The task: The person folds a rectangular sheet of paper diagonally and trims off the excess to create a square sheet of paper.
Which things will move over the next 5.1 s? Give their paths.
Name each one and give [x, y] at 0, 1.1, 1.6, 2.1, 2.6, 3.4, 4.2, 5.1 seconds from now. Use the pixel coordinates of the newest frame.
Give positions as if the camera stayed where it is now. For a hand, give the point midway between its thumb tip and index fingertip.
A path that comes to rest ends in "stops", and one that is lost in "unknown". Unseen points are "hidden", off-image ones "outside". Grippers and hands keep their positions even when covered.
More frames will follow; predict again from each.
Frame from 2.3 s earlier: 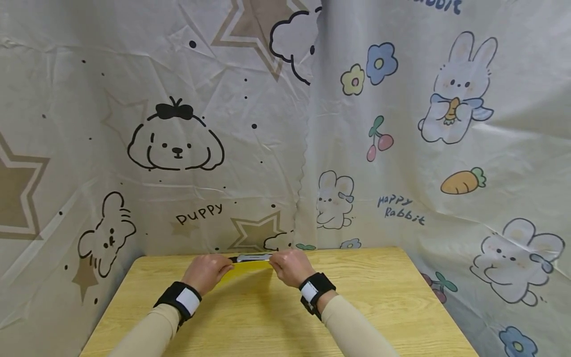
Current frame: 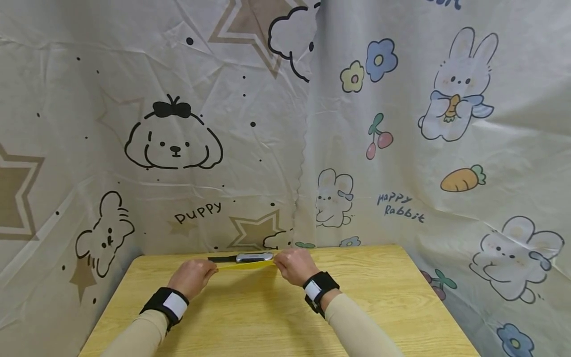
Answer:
yellow sheet of paper: [239, 266] [240, 267] [215, 280] [214, 281] [215, 279] [255, 274] [250, 275] [245, 278]
left hand: [213, 268] [214, 265] [256, 263] [255, 262] [257, 265] [245, 268] [237, 271] [231, 275]

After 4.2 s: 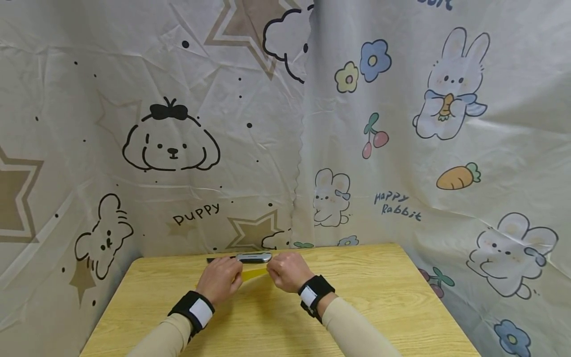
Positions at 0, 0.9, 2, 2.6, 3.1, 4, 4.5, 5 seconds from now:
left hand: [235, 271] [229, 275] [214, 276] [205, 276] [198, 271] [239, 272] [237, 272] [231, 272]

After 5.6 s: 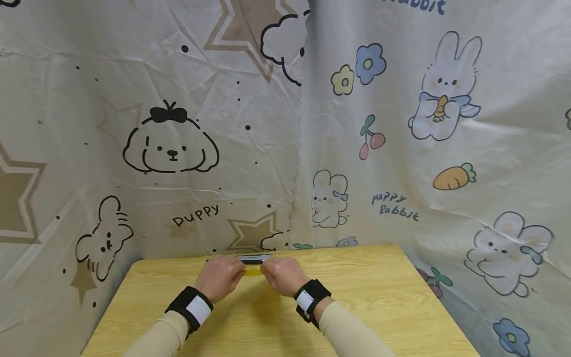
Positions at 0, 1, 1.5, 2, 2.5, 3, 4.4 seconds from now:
yellow sheet of paper: [252, 272] [256, 272] [256, 289] [257, 304] [258, 306] [259, 309] [259, 311]
left hand: [240, 270] [241, 268] [241, 277] [244, 297] [247, 301] [248, 311] [241, 314]
right hand: [257, 268] [266, 253] [257, 268] [257, 294] [258, 299] [260, 306] [244, 253]

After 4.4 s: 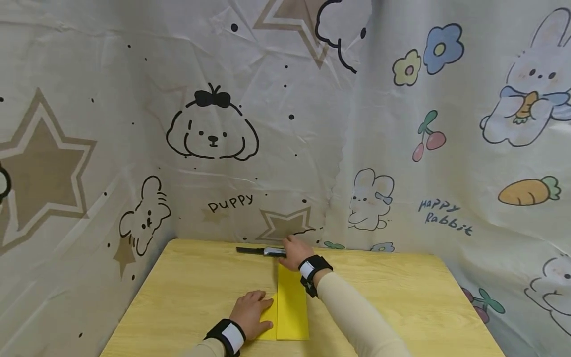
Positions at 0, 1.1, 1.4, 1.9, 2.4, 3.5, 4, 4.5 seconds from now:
yellow sheet of paper: [287, 307] [287, 307] [287, 307] [287, 307] [287, 307] [273, 298] [256, 284] [256, 286]
black and silver utility knife: [269, 252] [267, 250] [267, 252] [273, 249] [290, 268] [300, 294] [297, 302] [299, 306]
left hand: [268, 308] [269, 311] [269, 310] [269, 310] [269, 310] [267, 307] [252, 301] [249, 298]
right hand: [274, 247] [270, 252] [268, 251] [275, 251] [291, 270] [299, 292] [297, 300] [299, 303]

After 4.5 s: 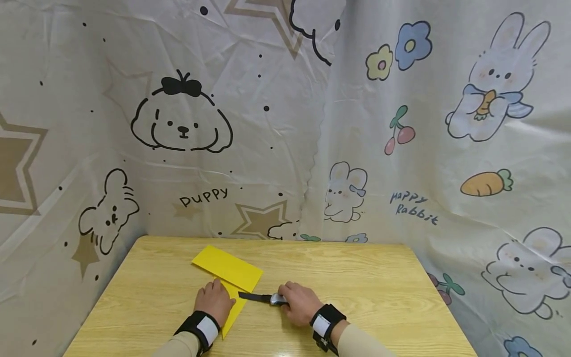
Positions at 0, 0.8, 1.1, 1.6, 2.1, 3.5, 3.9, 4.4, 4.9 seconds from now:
black and silver utility knife: [275, 299] [280, 289] [281, 287] [282, 285] [285, 285] [288, 284] [282, 285] stops
right hand: [275, 296] [280, 287] [281, 286] [281, 284] [284, 283] [286, 282] [281, 282] stops

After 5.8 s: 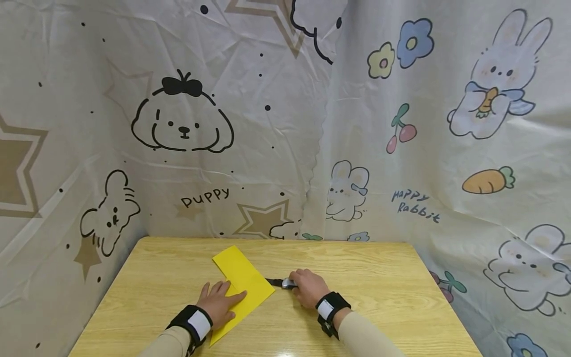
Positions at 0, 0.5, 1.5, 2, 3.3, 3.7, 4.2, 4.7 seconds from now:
yellow sheet of paper: [245, 286] [245, 286] [248, 287] [249, 288] [254, 292] stops

